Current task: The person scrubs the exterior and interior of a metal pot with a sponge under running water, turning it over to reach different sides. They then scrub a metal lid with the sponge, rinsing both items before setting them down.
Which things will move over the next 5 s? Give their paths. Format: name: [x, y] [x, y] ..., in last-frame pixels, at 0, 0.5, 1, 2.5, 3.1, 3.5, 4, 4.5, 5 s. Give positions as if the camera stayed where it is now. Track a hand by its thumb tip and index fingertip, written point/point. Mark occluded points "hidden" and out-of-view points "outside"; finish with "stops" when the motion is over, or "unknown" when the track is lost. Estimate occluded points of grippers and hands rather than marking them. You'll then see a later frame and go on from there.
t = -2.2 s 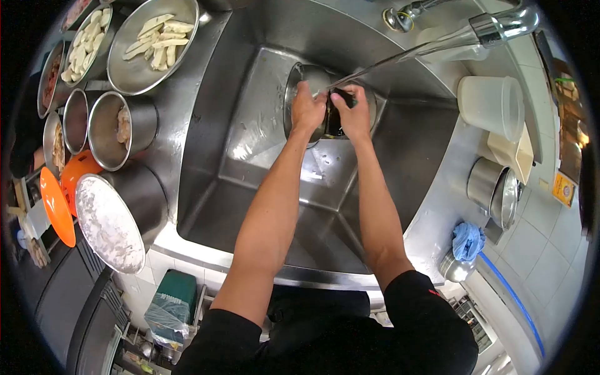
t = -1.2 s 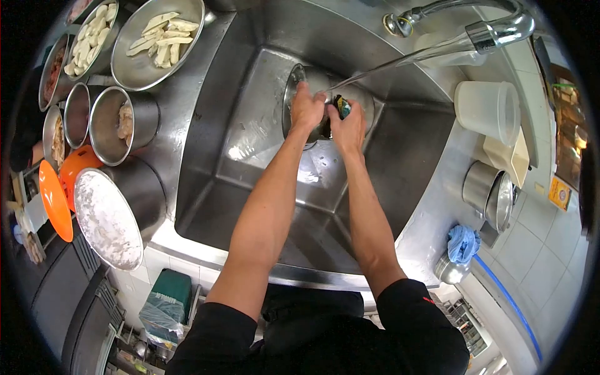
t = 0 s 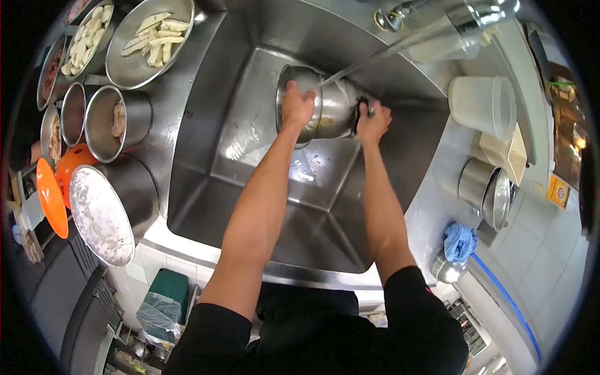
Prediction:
stainless steel pot: [320, 106] [319, 113] [317, 128] [317, 127] [316, 120] [321, 116] [318, 111] stops
dark green and yellow sponge: [364, 112] [353, 94] [328, 121] [338, 112] [324, 124] [319, 97] [303, 117] [297, 86] [330, 95]
left hand: [313, 90]/[294, 81] [313, 100]/[296, 98] [305, 121]/[291, 121] [304, 114]/[290, 122] [293, 88]/[287, 94] [300, 76]/[297, 78] [298, 73]/[298, 73] [296, 70]/[297, 71] [297, 68]/[299, 71]
right hand: [362, 106]/[368, 105] [349, 98]/[357, 87] [326, 122]/[332, 109] [340, 108]/[345, 103] [318, 119]/[325, 116] [310, 96]/[315, 90] [297, 112]/[306, 109] [297, 102]/[299, 89] [320, 89]/[329, 86]

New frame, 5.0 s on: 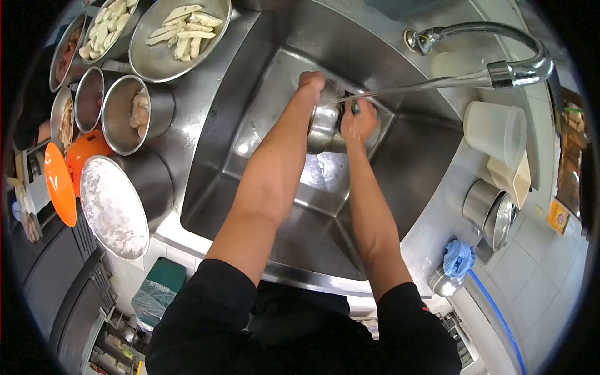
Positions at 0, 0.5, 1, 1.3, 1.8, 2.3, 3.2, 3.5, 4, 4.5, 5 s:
dark green and yellow sponge: [352, 106] [347, 123] [346, 85] [349, 90] [371, 137] [346, 104] [340, 95] [341, 133] [346, 103] [342, 148] [348, 115]
left hand: [320, 74]/[322, 78] [330, 82]/[325, 89] [325, 88]/[321, 97] [325, 91]/[321, 100] [327, 84]/[322, 93] [323, 89]/[318, 98] [322, 100]/[320, 107] [322, 95]/[319, 104] [320, 110]/[317, 117] [322, 103]/[319, 111] [322, 108]/[318, 117]
right hand: [342, 99]/[351, 97] [344, 110]/[352, 109] [343, 88]/[348, 87] [348, 88]/[355, 87] [370, 127]/[380, 124] [341, 112]/[351, 109] [337, 94]/[344, 94] [339, 124]/[347, 127] [341, 99]/[348, 95] [339, 140]/[345, 142] [341, 113]/[348, 116]

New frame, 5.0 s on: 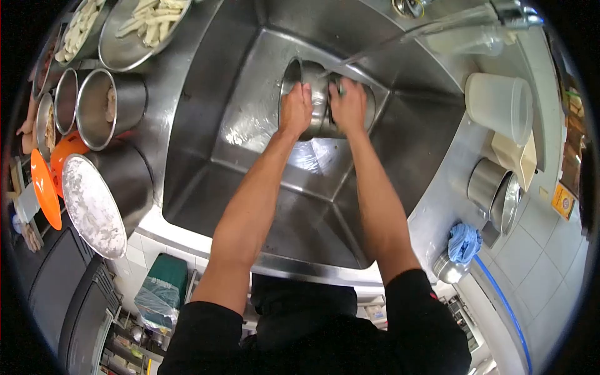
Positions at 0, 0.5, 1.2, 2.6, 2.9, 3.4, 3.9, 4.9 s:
dark green and yellow sponge: [337, 90] [336, 76] [334, 92] [369, 98] [343, 74] [341, 103] [335, 107] [334, 73]
left hand: [307, 83]/[304, 94] [306, 90]/[303, 99] [306, 94]/[304, 103] [314, 56]/[310, 66] [318, 54]/[311, 64] [323, 59]/[316, 69] [321, 59]/[314, 69] [310, 72]/[307, 80]
right hand: [329, 88]/[337, 91] [328, 72]/[334, 70] [331, 98]/[337, 93] [362, 98]/[370, 95] [340, 78]/[348, 74] [336, 95]/[342, 96] [330, 105]/[338, 102] [321, 58]/[331, 57]

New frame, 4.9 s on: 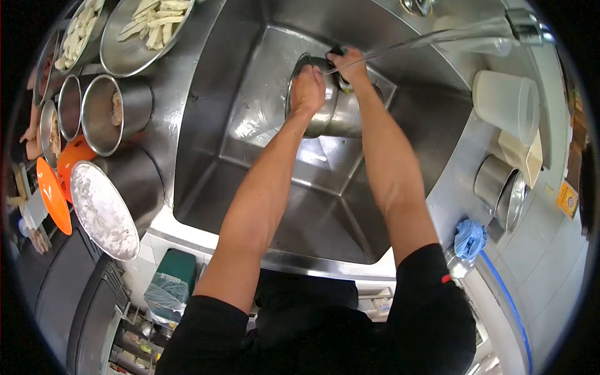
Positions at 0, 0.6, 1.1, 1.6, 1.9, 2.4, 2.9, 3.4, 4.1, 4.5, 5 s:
stainless steel pot: [334, 100] [338, 92] [337, 93] [336, 94] [337, 95] [340, 95] [342, 95] [346, 98] [343, 104] [342, 90] [332, 84]
dark green and yellow sponge: [341, 69] [339, 84] [347, 101] [349, 71] [350, 82] [380, 87] [364, 97] [400, 102] [379, 92] [354, 94] [338, 82]
left hand: [317, 69]/[315, 77] [316, 51]/[314, 61] [316, 52]/[313, 60] [337, 64]/[312, 64] [333, 61]/[310, 60] [332, 61]/[309, 60] [330, 59]/[307, 61] [334, 63]/[308, 58] [341, 91]/[338, 75] [304, 42]/[295, 37] [307, 51]/[304, 61]
right hand: [328, 54]/[338, 53] [333, 77]/[341, 79] [337, 86]/[345, 91] [345, 72]/[351, 74] [346, 77]/[353, 79] [373, 88]/[378, 81] [384, 79]/[391, 79] [402, 85]/[408, 87] [379, 76]/[385, 77] [352, 83]/[361, 82] [334, 78]/[340, 72]

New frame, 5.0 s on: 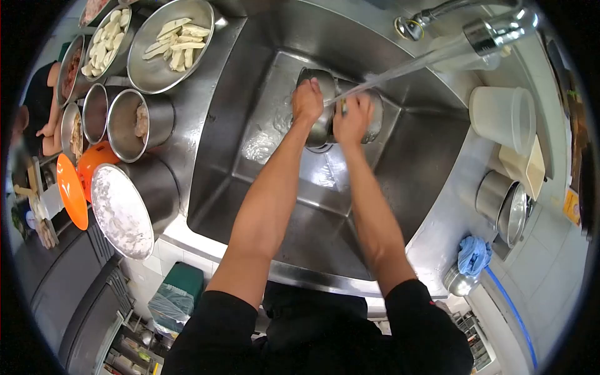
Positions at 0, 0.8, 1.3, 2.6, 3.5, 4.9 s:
dark green and yellow sponge: [342, 107] [342, 89] [341, 94] [336, 78] [349, 123] [344, 130]
left hand: [313, 78]/[311, 87] [317, 76]/[315, 86] [321, 66]/[319, 74] [320, 76]/[322, 82] [322, 78]/[323, 83] [315, 81]/[318, 89]
right hand: [338, 103]/[344, 97] [339, 90]/[345, 88] [341, 97]/[344, 96] [331, 77]/[337, 74] [344, 113]/[352, 116] [339, 121]/[347, 123]

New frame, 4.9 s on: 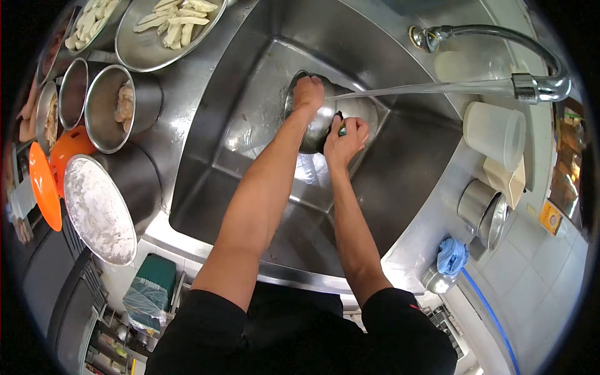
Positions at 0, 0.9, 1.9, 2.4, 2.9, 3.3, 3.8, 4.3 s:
stainless steel pot: [331, 115] [335, 109] [334, 109] [335, 108] [334, 115] [334, 116] [338, 113] [341, 108]
dark green and yellow sponge: [339, 128] [339, 82] [341, 95] [343, 120] [347, 93] [344, 95] [370, 119] [348, 120]
left hand: [314, 75]/[315, 83] [324, 77]/[318, 84] [323, 81]/[314, 79] [326, 71]/[320, 74] [324, 88]/[318, 95] [320, 93]/[316, 101] [326, 79]/[321, 90] [327, 66]/[325, 79]
right hand: [336, 119]/[343, 122] [338, 82]/[345, 83] [342, 87]/[348, 86] [340, 111]/[345, 112] [344, 79]/[350, 79] [340, 82]/[347, 80] [370, 109]/[375, 111] [345, 109]/[349, 111]

